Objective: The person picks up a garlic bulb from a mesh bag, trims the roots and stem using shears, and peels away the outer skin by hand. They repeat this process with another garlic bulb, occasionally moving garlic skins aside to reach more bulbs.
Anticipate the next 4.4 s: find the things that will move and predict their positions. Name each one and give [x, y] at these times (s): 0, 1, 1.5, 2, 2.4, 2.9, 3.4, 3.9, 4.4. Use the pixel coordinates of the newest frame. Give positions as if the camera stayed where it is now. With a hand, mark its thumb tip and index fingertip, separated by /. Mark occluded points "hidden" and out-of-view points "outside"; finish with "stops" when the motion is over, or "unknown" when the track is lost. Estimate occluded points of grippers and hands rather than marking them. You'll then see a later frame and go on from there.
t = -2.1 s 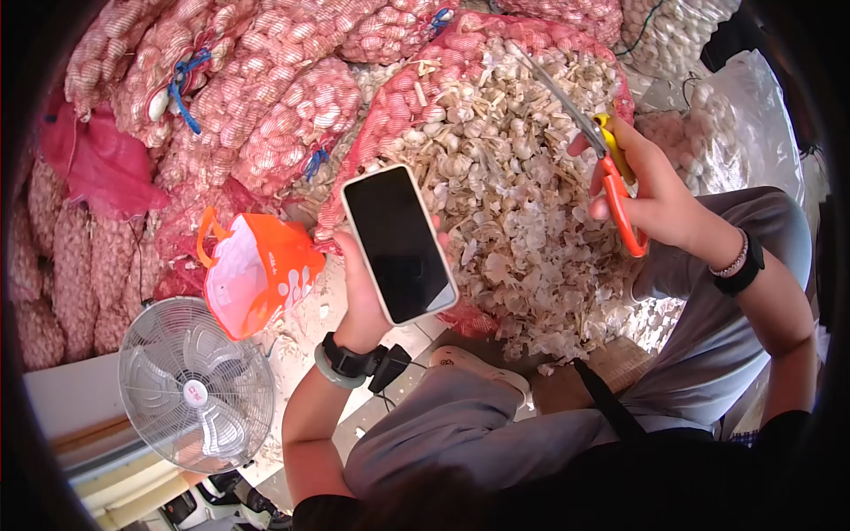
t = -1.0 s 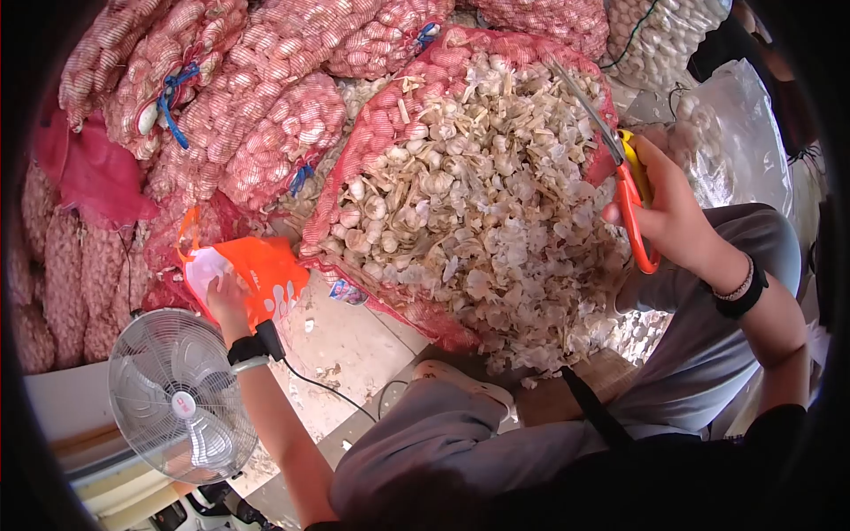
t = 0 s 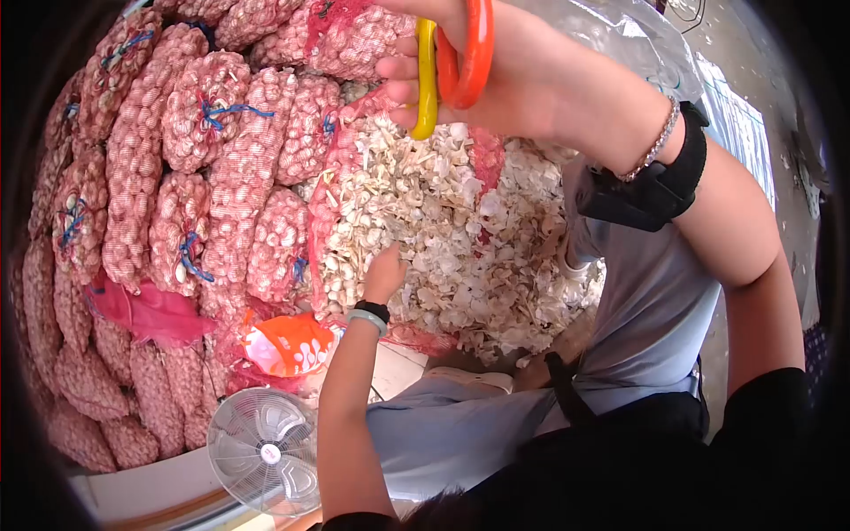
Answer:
shears with orange and yellow handles: [449, 40] [366, 32] [316, 79] [316, 130] [338, 148] [372, 182] [406, 194] [421, 216] [422, 278]
small garlic bulb: hidden hidden hidden hidden [362, 220] [356, 207] [353, 200] hidden hidden
left hand: [401, 263]/[398, 249] [422, 249]/[423, 243] [412, 249]/[399, 239] [387, 231]/[379, 230] [343, 215]/[356, 211] [340, 210]/[350, 199] [344, 200]/[343, 192] [371, 232]/[364, 227] [342, 241]/[334, 234]
right hand: outside/[387, 43] outside/[316, 42] [260, 76]/[295, 125] [268, 126]/[309, 157] [288, 160]/[343, 171] [356, 212]/[401, 192] [427, 210]/[427, 173] [445, 228]/[457, 199] [452, 285]/[443, 249]

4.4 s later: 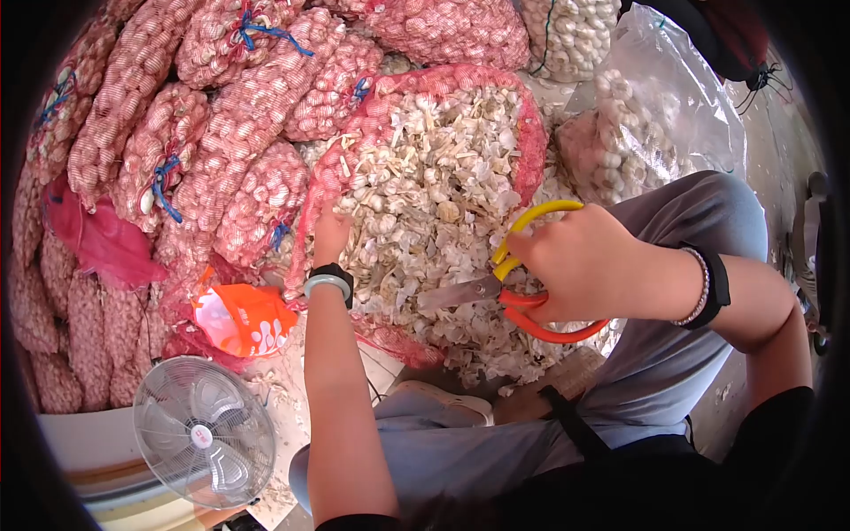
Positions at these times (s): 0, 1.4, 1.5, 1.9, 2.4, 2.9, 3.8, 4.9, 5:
shears with orange and yellow handles: [502, 284] [527, 258] [514, 249] [484, 186] [454, 166] [444, 181] [456, 176] [452, 159] [453, 156]
white garlic bulb: hidden [348, 180] [344, 176] [343, 144] [385, 166] [386, 176] [399, 169] [379, 162] [381, 162]
left hand: [348, 216]/[341, 205] [363, 176]/[344, 180] [353, 168]/[335, 173] [339, 145]/[332, 140] [400, 173]/[373, 145] [405, 181]/[382, 161] [417, 173]/[399, 157] [390, 168]/[369, 146] [392, 169]/[371, 147]
right hand: [539, 300]/[537, 256] [555, 280]/[557, 235] [547, 272]/[544, 225] [488, 246]/[494, 169] [449, 215]/[469, 150] [431, 211]/[472, 185] [444, 211]/[477, 163] [452, 202]/[476, 140] [458, 199]/[474, 132]

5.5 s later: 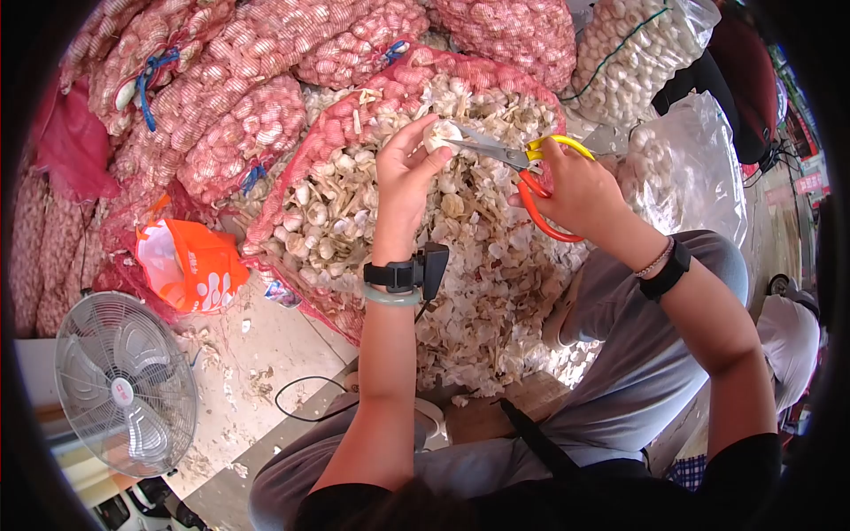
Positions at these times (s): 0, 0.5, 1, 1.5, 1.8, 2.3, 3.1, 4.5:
shears with orange and yellow handles: [523, 162] [540, 159] [613, 93] [631, 93] [616, 137] [615, 221] [571, 256] [545, 255]
white garlic bulb: [441, 137] [453, 138] [504, 159] [580, 198] [638, 235] [489, 278] [455, 267] [438, 250]
left hand: [450, 150]/[435, 115] [456, 149]/[441, 116] [576, 165]/[565, 115] [622, 205]/[615, 154] [641, 244]/[623, 179] [465, 272]/[487, 256] [416, 269]/[436, 239] [401, 252]/[419, 230]
right hand: [518, 192]/[550, 149] [525, 174]/[568, 173] [617, 156]/[627, 135] [641, 167]/[636, 141] [621, 190]/[620, 172] [629, 263]/[631, 238] [569, 323]/[590, 230] [540, 309]/[554, 252]

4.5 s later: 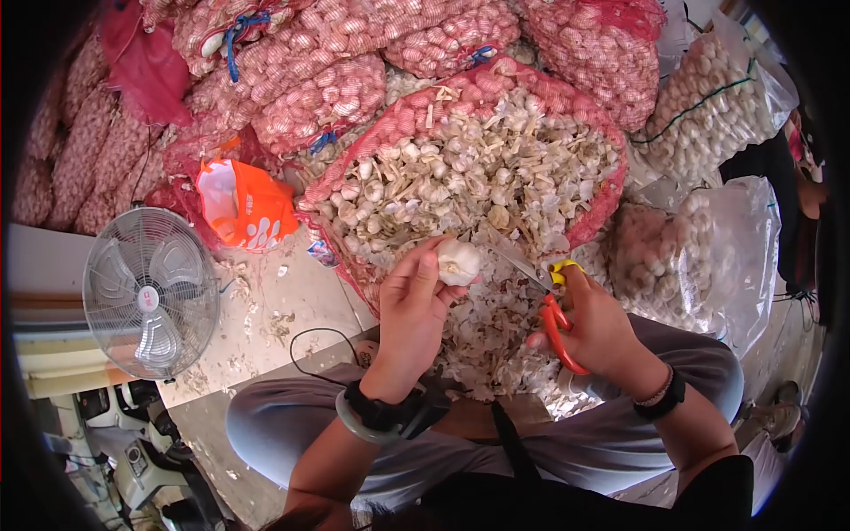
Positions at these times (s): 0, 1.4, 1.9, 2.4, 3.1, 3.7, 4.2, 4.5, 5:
shears with orange and yellow handles: [551, 292] [554, 273] [553, 287] [559, 269] [550, 298] [553, 272] [541, 284] [538, 285] [539, 295]
left hand: [425, 255]/[447, 240] [468, 283]/[454, 238] [470, 295]/[447, 227] [454, 277]/[434, 226] [460, 283]/[444, 236] [442, 270]/[434, 227] [440, 267]/[441, 236] [417, 250]/[443, 237] [424, 255]/[451, 238]
right hand: [530, 338]/[562, 292] [545, 314]/[573, 251] [540, 322]/[571, 294] [543, 310]/[576, 252] [534, 332]/[568, 299] [527, 330]/[566, 257] [527, 340]/[562, 277] [529, 331]/[563, 273] [525, 333]/[559, 298]

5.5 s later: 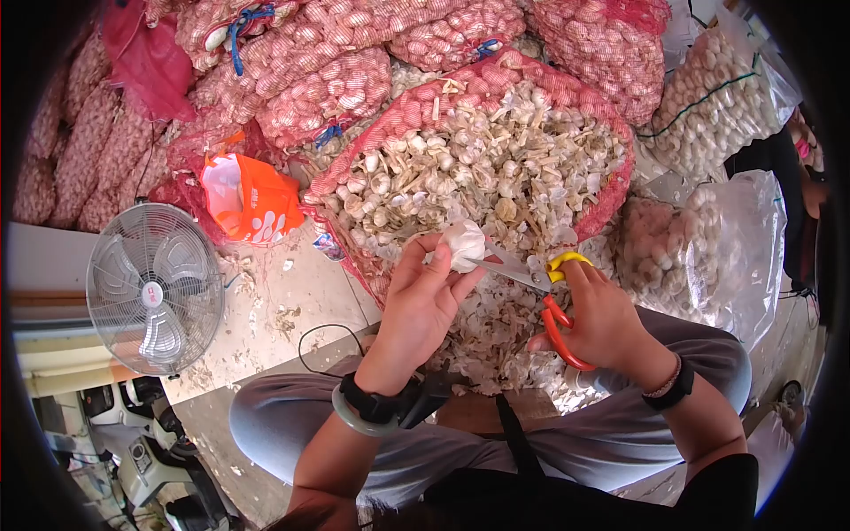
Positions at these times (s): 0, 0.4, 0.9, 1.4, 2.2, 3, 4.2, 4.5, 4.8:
shears with orange and yellow handles: [547, 287] [548, 291] [545, 292] [546, 283] [560, 274] [546, 287] [545, 288] [545, 293] [544, 298]
white garlic bulb: [462, 246] [467, 250] [464, 256] [461, 259] [454, 255] [456, 264] [455, 264] [458, 281] [457, 285]
left hand: [439, 245]/[457, 236] [442, 253]/[463, 245] [452, 255]/[471, 237] [431, 247]/[460, 242] [424, 242]/[459, 234] [421, 241]/[455, 236] [416, 238]/[456, 237] [427, 247]/[454, 248] [432, 250]/[462, 253]
right hand: [534, 336]/[568, 270] [532, 336]/[566, 285] [543, 326]/[571, 296] [532, 333]/[568, 263] [541, 317]/[577, 262] [533, 345]/[561, 271] [530, 348]/[563, 270] [531, 340]/[564, 271] [543, 335]/[561, 294]

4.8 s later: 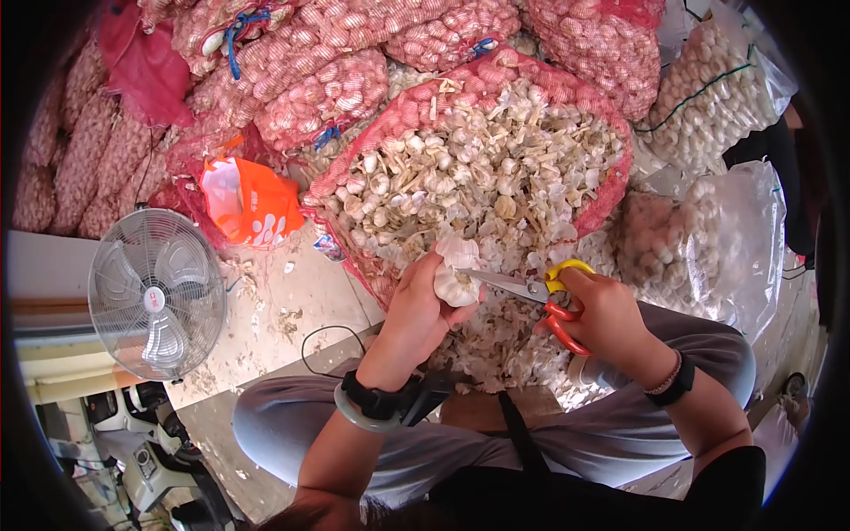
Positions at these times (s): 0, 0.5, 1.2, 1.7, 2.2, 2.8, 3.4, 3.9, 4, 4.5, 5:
shears with orange and yellow handles: [545, 293] [543, 291] [548, 292] [551, 280] [553, 281] [564, 274] [555, 280] [556, 290] [557, 285] [554, 277] [560, 274]
white garlic bulb: [457, 281] [453, 278] [459, 282] [459, 264] [460, 267] [474, 270] [463, 269] [460, 265] [461, 264] [456, 262] [466, 265]
left hand: [432, 247]/[462, 249] [426, 243]/[460, 255] [433, 244]/[466, 258] [426, 241]/[472, 236] [427, 247]/[463, 245] [478, 272]/[475, 235] [488, 294]/[453, 228] [482, 290]/[452, 232] [485, 291]/[454, 239] [480, 285]/[448, 239] [489, 289]/[458, 247]
right hand: [545, 331]/[561, 289] [537, 333]/[562, 267] [544, 324]/[565, 276] [543, 319]/[572, 263] [544, 311]/[573, 257] [549, 308]/[578, 266] [544, 318]/[575, 262] [545, 321]/[577, 290] [546, 319]/[578, 291] [542, 315]/[574, 261] [549, 305]/[579, 274]

